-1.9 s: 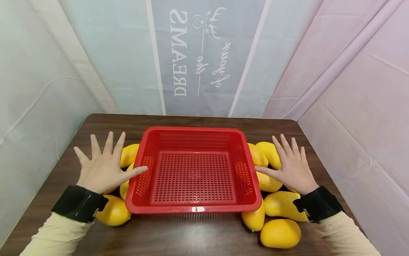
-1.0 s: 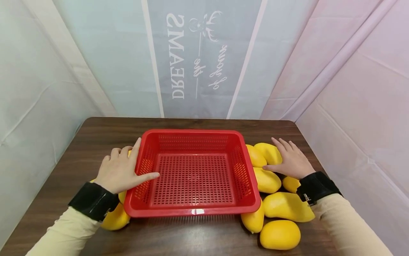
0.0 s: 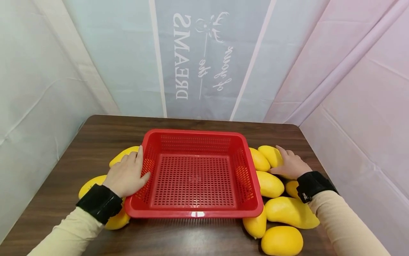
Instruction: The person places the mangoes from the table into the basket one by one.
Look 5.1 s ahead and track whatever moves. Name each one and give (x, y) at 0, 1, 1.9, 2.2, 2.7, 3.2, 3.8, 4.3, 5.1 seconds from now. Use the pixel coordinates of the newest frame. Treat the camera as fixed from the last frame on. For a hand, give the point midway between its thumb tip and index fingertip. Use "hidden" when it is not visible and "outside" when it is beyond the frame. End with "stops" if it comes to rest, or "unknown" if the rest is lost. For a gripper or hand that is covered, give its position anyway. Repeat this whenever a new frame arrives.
long curved yellow mango: (273, 158) (276, 154) (271, 138) (263, 134) (248, 130) (230, 131) (213, 138) (201, 146) (192, 153)
right hand: (278, 158) (282, 155) (277, 138) (269, 135) (253, 132) (236, 133) (218, 140) (207, 149) (198, 155)

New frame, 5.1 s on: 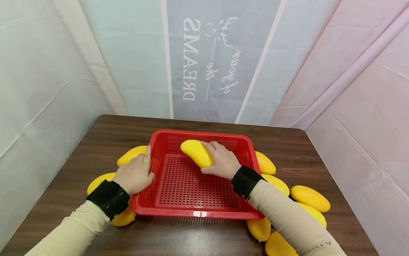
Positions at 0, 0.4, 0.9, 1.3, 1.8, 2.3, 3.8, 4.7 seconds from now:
long curved yellow mango: (198, 154) (193, 154) (185, 154) (183, 156) (182, 158) (182, 160) (186, 159) (186, 159)
right hand: (204, 156) (199, 156) (190, 156) (188, 158) (187, 161) (187, 162) (196, 147) (211, 135)

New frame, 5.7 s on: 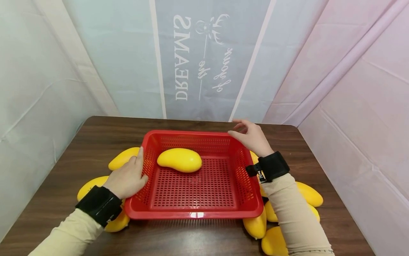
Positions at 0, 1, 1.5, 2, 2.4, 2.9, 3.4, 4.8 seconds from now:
small golden mango: (255, 159) (255, 159) (255, 159) (255, 159) (259, 160) (259, 160) (258, 156) (252, 133)
right hand: (234, 127) (255, 144) (253, 151) (252, 152) (251, 155) (253, 156) (255, 152) (253, 128)

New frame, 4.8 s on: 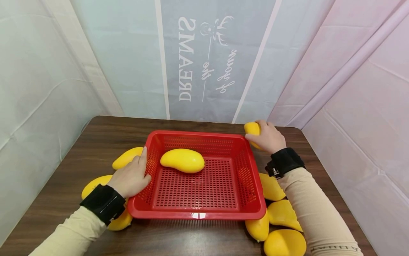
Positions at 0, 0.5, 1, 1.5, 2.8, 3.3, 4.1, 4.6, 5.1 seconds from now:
small golden mango: (255, 134) (243, 131) (227, 136) (217, 146) (211, 154) (210, 156) stops
right hand: (256, 129) (243, 126) (226, 131) (215, 142) (209, 152) (208, 154) (208, 156) stops

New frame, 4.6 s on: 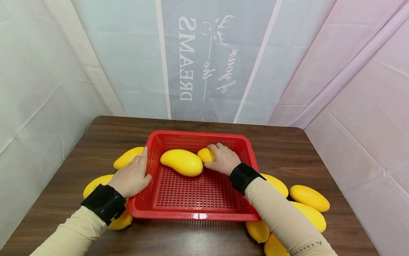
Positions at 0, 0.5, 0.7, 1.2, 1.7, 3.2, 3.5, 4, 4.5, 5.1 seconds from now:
right hand: (209, 157) (209, 158) (209, 159) (209, 159) (209, 159) (209, 159) (209, 155) (213, 149) (222, 145) (246, 150)

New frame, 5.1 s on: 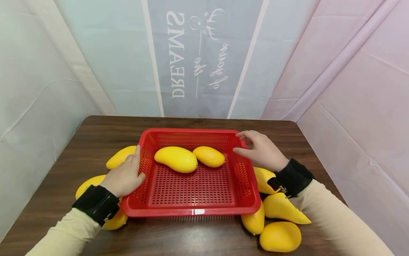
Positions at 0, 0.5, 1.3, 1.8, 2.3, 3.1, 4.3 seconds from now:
oblong golden mango: (302, 189) (302, 189) (302, 189) (301, 189) (300, 188) (299, 178) (277, 160)
right hand: (239, 145) (270, 156) (293, 178) (296, 184) (296, 184) (295, 173) (271, 152)

